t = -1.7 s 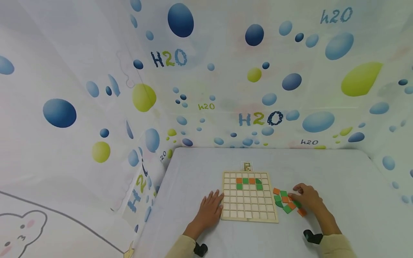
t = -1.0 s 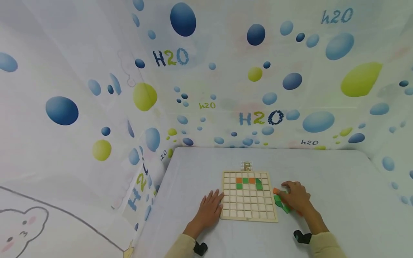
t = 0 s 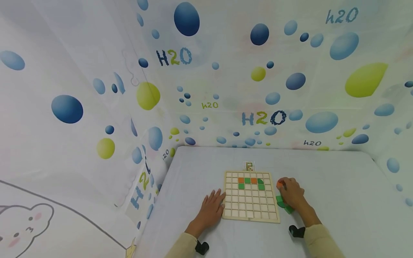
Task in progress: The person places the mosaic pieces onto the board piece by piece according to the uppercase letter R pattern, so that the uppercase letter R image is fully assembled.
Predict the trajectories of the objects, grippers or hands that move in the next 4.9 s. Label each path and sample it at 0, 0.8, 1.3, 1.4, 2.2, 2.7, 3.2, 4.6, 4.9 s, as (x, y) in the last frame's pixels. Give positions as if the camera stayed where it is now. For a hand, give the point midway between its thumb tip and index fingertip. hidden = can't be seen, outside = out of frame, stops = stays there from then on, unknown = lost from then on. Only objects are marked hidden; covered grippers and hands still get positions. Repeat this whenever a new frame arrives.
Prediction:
orange square tile: (279, 186) (259, 184) (243, 192) stops
green square tile: (287, 193) (287, 193) (287, 193) (287, 193) (287, 193) (287, 193) (287, 189) (279, 186) (277, 184)
right hand: (275, 185) (253, 182) (237, 193) (236, 194) (244, 193) (279, 189) (281, 187) (273, 185) (270, 183)

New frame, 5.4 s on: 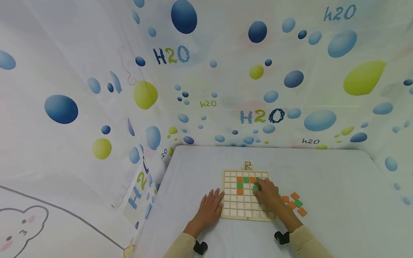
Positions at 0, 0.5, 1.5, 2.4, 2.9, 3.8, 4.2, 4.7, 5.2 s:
green square tile: (256, 188) (249, 193) stops
orange square tile: (295, 196) (295, 196) (295, 196) (295, 194) (292, 193) (286, 188) (277, 185) (261, 187) (255, 192)
right hand: (249, 188) (243, 193) (249, 195) (289, 193) (287, 193) (280, 187) (271, 184) (255, 186) (248, 192)

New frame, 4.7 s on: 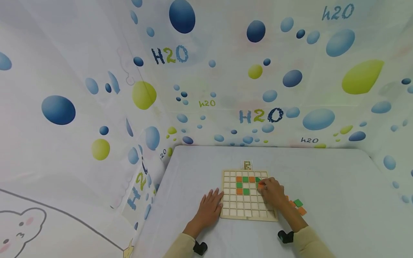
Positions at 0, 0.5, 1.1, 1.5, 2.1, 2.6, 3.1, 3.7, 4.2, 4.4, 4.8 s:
orange square tile: (261, 187) (254, 192) stops
dark green quarter-circle tile: (279, 203) (279, 203) (279, 203) (279, 203) (279, 203) (279, 203) (279, 203) (279, 203) (281, 200) (283, 199) (286, 199)
right hand: (254, 186) (247, 192) (247, 194) (249, 194) (268, 195) (293, 197) (297, 201) (284, 200) (276, 202) stops

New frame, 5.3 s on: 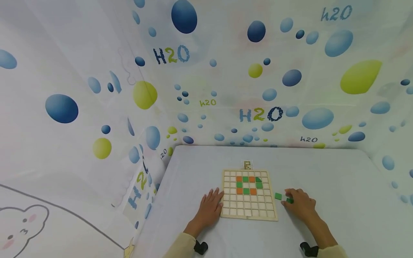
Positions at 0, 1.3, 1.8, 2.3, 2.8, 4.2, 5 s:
dark green quarter-circle tile: (290, 201) (288, 202) (286, 200) (285, 201) (272, 191) (261, 189) (260, 189)
right hand: (280, 199) (281, 203) (279, 202) (278, 202) (265, 192) (255, 192) (256, 191)

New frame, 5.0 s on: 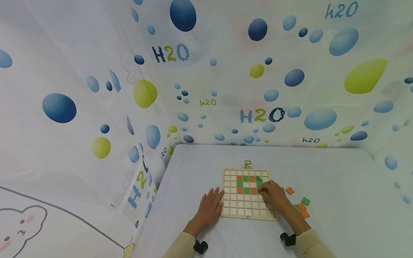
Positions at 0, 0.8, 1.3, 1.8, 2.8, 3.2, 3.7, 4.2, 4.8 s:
green square tile: (278, 196) (278, 196) (278, 196) (278, 196) (279, 194) (280, 194) (265, 189) (242, 193) (241, 196)
right hand: (255, 193) (277, 187) (282, 189) (283, 189) (273, 195) (274, 194) (258, 189) (235, 194) (234, 199)

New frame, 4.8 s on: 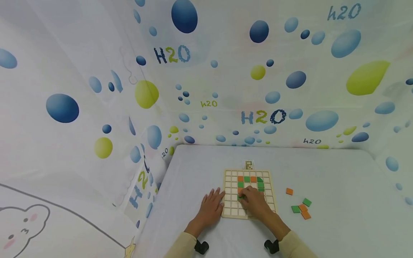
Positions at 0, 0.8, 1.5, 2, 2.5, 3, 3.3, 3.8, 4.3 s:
orange square tile: (290, 191) (290, 191) (290, 191) (287, 193) (285, 193) (279, 188) (274, 187) (254, 193) (248, 197)
right hand: (234, 200) (237, 199) (281, 188) (281, 193) (280, 193) (274, 187) (269, 185) (248, 194) (242, 200)

